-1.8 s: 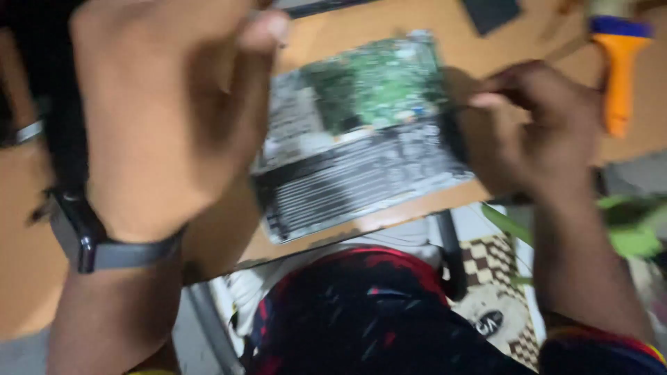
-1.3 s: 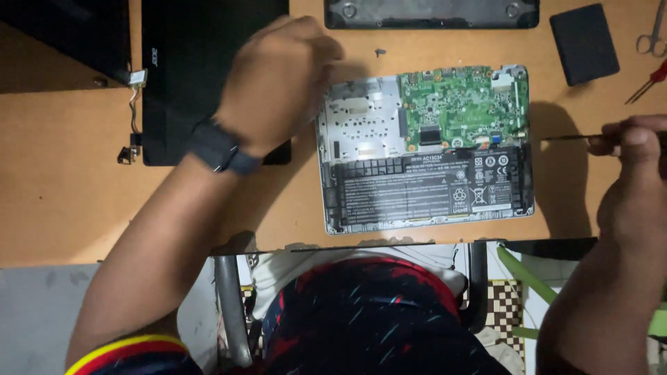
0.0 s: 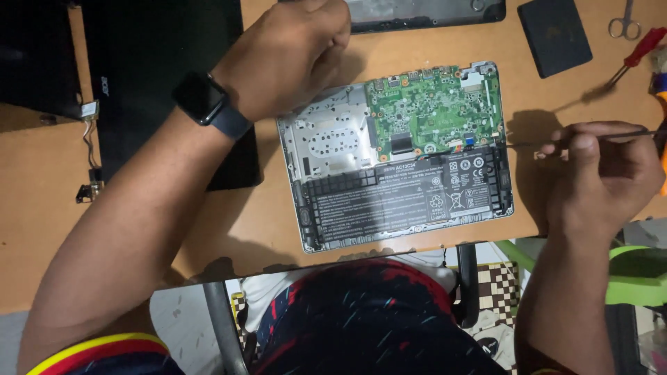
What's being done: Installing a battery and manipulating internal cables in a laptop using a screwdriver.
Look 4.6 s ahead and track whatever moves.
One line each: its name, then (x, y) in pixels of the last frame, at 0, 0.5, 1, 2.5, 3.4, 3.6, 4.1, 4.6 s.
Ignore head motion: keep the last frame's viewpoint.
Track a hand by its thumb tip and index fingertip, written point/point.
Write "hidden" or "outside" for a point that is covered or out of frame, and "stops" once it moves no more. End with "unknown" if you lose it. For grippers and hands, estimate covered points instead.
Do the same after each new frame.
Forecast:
long red-handled screwdriver: (620, 135) (633, 136) (657, 153) (512, 262) (519, 245) (530, 236) (533, 228) (547, 217)
left hand: (329, 49)/(327, 57) (334, 57)/(339, 51) (316, 127)/(328, 137) (373, 266)/(381, 261) (368, 243)/(384, 237) (370, 250)/(388, 238) (394, 250)/(399, 226) (346, 223)/(351, 195)
right hand: (581, 127)/(579, 132) (577, 129)/(575, 133) (596, 146)/(593, 149) (459, 263)/(462, 256) (460, 244)/(459, 237) (455, 240)/(456, 233) (459, 232)/(461, 224) (480, 215)/(478, 209)

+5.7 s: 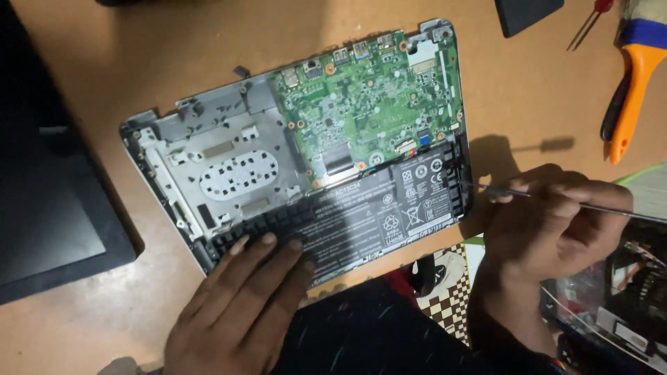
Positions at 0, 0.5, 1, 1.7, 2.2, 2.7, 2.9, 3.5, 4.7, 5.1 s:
long red-handled screwdriver: (604, 209) (535, 195) (501, 202) (313, 298) (302, 308) (310, 308) (310, 310) (309, 344) (299, 292) (288, 253)
left hand: (307, 299)/(312, 268) (298, 301)/(306, 273) (252, 372)/(255, 367) (201, 367)/(201, 362) outside/(200, 373) outside/(202, 369) outside/(195, 370) outside (192, 272)/(190, 265) (204, 260)/(192, 256)
right hand: (565, 200)/(563, 190) (546, 196)/(528, 213) (544, 229)/(504, 188) (237, 278)/(259, 264) (227, 279)/(253, 265) (235, 277)/(254, 265) (231, 279)/(250, 264) (187, 302)/(207, 286) (153, 321)/(194, 290) (150, 299)/(205, 275)

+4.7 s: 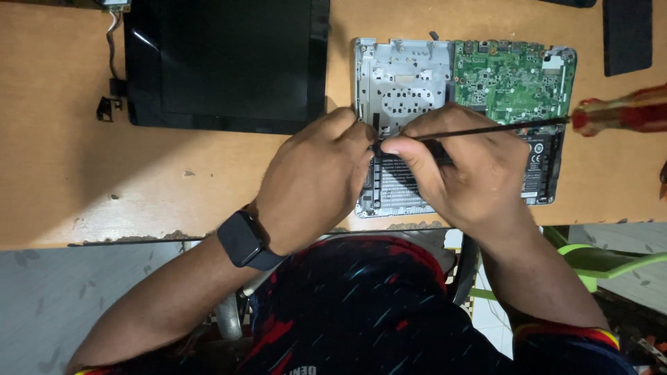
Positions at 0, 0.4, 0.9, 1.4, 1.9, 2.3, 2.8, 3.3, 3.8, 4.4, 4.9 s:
long red-handled screwdriver: (526, 125) (524, 101) (540, 111) (537, 111) (528, 101) (526, 102) (545, 112) (549, 109) (533, 117) (555, 129) (544, 130)
right hand: (385, 145)/(407, 140) (386, 131)/(410, 137) (422, 135)/(421, 128) (401, 139)/(433, 129) (409, 135)/(426, 122) (398, 132)/(429, 119) (417, 132)/(459, 151) (437, 129)/(447, 128) (429, 142)/(444, 125) (438, 137)/(461, 138) (430, 142)/(439, 133)

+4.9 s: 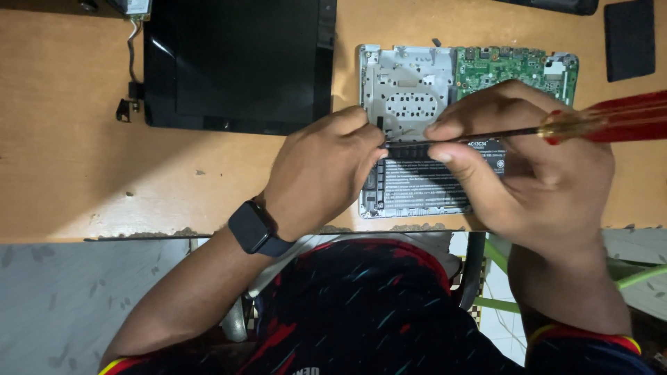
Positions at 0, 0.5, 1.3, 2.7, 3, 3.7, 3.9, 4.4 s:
long red-handled screwdriver: (537, 130) (540, 120) (544, 125) (533, 112) (528, 117) (528, 115) (533, 123) (549, 122)
left hand: (383, 149)/(364, 156) (381, 152)/(374, 147) (379, 152)/(370, 150) (378, 152)/(370, 149) (377, 153)/(369, 149) (376, 153)/(369, 149) (377, 153)/(369, 148) (360, 151)/(367, 144)
right hand: (428, 142)/(437, 133) (414, 150)/(446, 128) (428, 139)/(461, 148) (428, 140)/(436, 126) (416, 136)/(443, 146) (414, 138)/(440, 130) (417, 139)/(436, 137) (424, 138)/(434, 131)

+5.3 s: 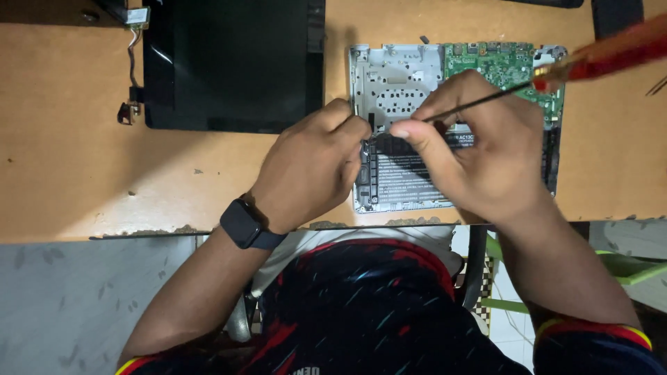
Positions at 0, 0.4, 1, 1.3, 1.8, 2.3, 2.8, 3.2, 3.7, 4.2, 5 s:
long red-handled screwdriver: (526, 85) (631, 117) outside outside outside outside (647, 145) (646, 145) (656, 140) outside (620, 95)
left hand: (351, 149)/(359, 140) (361, 151)/(359, 149) (386, 193)/(377, 162) (377, 182)/(380, 145) (370, 187)/(375, 155) (386, 202)/(375, 150) (388, 205)/(379, 165) (394, 209)/(377, 163) (396, 209)/(386, 164) (381, 222)/(414, 197) (389, 219)/(405, 203)
right hand: (392, 129)/(417, 119) outside/(649, 119) outside outside/(653, 148) outside/(656, 149) outside/(661, 148) (663, 131)/(649, 143) (664, 136)/(646, 144) outside/(652, 143) outside (616, 120)/(621, 110)

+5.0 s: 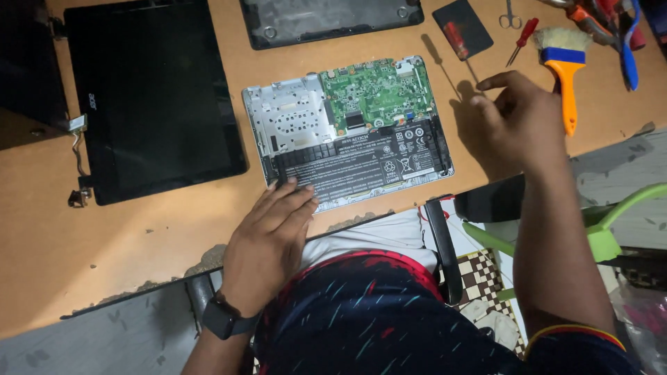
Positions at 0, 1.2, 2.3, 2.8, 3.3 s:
long red-handled screwdriver: (474, 78) (446, 65) stops
left hand: (307, 217)/(317, 201) (325, 209)/(325, 192) (405, 141)/(398, 110) (400, 126)/(397, 104) (399, 126)/(394, 103)
right hand: (479, 97)/(483, 89) (435, 89)/(435, 89) (416, 131)/(406, 110) (412, 120)/(407, 110) (411, 122)/(405, 110)

